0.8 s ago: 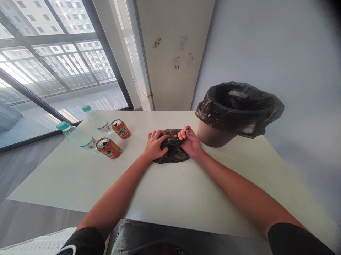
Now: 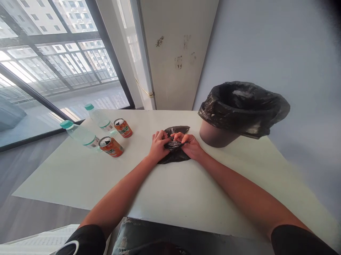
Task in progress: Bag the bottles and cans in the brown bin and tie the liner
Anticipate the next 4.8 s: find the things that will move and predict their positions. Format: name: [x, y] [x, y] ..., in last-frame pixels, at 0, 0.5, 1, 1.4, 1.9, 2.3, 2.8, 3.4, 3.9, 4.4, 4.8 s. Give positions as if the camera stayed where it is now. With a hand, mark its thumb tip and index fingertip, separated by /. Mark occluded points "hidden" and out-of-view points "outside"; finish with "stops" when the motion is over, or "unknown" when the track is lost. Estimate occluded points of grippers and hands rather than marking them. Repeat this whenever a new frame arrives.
spare black plastic bag: [174, 146] [169, 138] [164, 144] [168, 131] [169, 127] [170, 128] [154, 138] [161, 144] [173, 140] [176, 144] [169, 148]
left hand: [171, 144]/[172, 144] [162, 133]/[161, 139] [161, 131]/[160, 133] [153, 135]/[154, 138] unknown
right hand: [184, 145]/[184, 145] [187, 140]/[186, 141] [173, 151]/[169, 153] [183, 138]/[179, 136] [184, 137]/[191, 134] [184, 132]/[190, 134] [175, 146]/[176, 144] [185, 134]/[182, 140] [190, 128]/[187, 131] [185, 133]/[184, 142] [179, 140]/[173, 141]

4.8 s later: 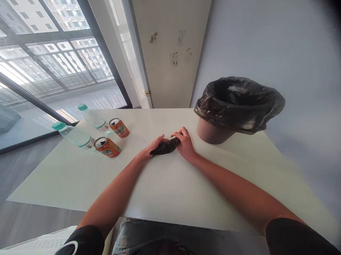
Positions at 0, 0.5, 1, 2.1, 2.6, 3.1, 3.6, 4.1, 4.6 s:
spare black plastic bag: [166, 147] [170, 146] [177, 136] [185, 134] [189, 135] [186, 136] [186, 136] [169, 150] [168, 145]
left hand: [165, 136]/[169, 150] [167, 154]/[171, 152] [168, 143]/[167, 145] [178, 150]/[172, 156] [176, 152]/[177, 154] [176, 147]/[173, 154] [175, 143]/[171, 150] [166, 138]/[172, 151] [168, 152]/[173, 147]
right hand: [176, 138]/[169, 139] [180, 131]/[180, 128] [180, 128]/[182, 127] [178, 133]/[175, 138] [186, 128]/[187, 140] [190, 125]/[184, 133] [180, 129]/[184, 139] [166, 151]/[166, 142] [168, 148]/[166, 132]

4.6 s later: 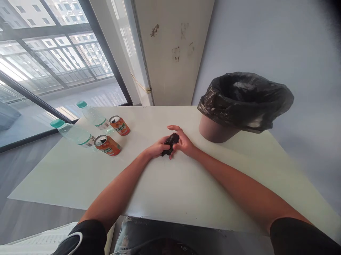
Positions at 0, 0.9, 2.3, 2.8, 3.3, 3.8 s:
spare black plastic bag: [170, 143] [176, 139] [175, 141] [179, 138] [179, 139] [174, 141]
left hand: [170, 150]/[175, 145] [176, 140]/[172, 147] [175, 139]/[171, 148] [175, 140]/[170, 147] [176, 141]/[170, 148] [174, 136]/[175, 145]
right hand: [170, 146]/[168, 130] [172, 135]/[174, 139] [173, 135]/[176, 141] [173, 133]/[180, 143] [174, 133]/[182, 142] [178, 129]/[180, 141]

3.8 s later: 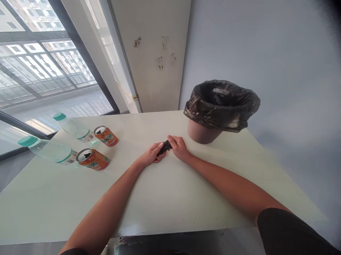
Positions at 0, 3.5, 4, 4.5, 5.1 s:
spare black plastic bag: [165, 147] [250, 167] [252, 167] [259, 175] [260, 175]
right hand: [168, 135]/[171, 147] [244, 170]/[260, 156] [246, 173]/[255, 160] [245, 176]/[249, 165] [243, 179]/[246, 168]

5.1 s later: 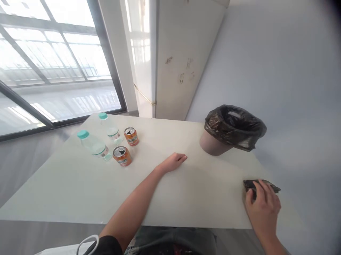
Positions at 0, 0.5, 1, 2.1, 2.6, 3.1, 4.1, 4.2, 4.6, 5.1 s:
brown bin: [221, 139] [221, 139] [220, 143] [189, 162] stops
black bin liner: [234, 127] [234, 127] [236, 129] [206, 151] stops
clear bottle with green cap: [95, 146] [95, 146] [95, 146] [95, 146] hidden [232, 160] [266, 183] stops
clear bottle with green cap: [110, 127] [110, 127] [110, 127] [110, 127] [110, 127] [110, 127] [105, 104] [121, 113] [201, 157] hidden
orange soda can: [123, 157] [123, 157] [123, 157] [123, 157] [123, 157] [123, 157] [123, 157] [123, 157] [123, 157] [116, 155]
left hand: [186, 156]/[178, 160] [186, 165]/[184, 169] [156, 178]/[156, 176] [97, 141]/[74, 142] [191, 148]/[136, 109] [222, 148]/[215, 135] [88, 100]/[83, 91] unknown
right hand: [248, 189]/[251, 180] [256, 179]/[258, 169] [237, 139]/[239, 128] [232, 173]/[230, 170] [227, 170]/[224, 171] [227, 170]/[226, 173] [225, 172]/[225, 174] stops

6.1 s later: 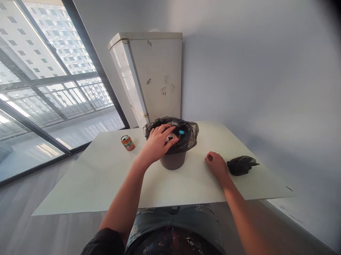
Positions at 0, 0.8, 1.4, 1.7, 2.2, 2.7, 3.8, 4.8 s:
black bin liner: [175, 135] [175, 135] [175, 135] [175, 135] [175, 135] [175, 135] [164, 129] [171, 129]
orange soda can: [128, 143] [129, 143] [130, 117] [163, 129] [161, 128] [168, 132] [168, 132] hidden
left hand: [176, 137]/[177, 129] [130, 138]/[128, 135] [122, 114]/[117, 105] [163, 124]/[162, 116] [160, 122]/[159, 113] [150, 121]/[148, 121] [137, 105]/[139, 113] [144, 134]/[142, 133]
right hand: [208, 158]/[209, 161] [207, 158]/[208, 161] [208, 158]/[209, 160] [208, 158]/[209, 160] [208, 158]/[209, 160] [208, 158]/[209, 160] [192, 120]/[199, 127] [203, 114]/[202, 115]

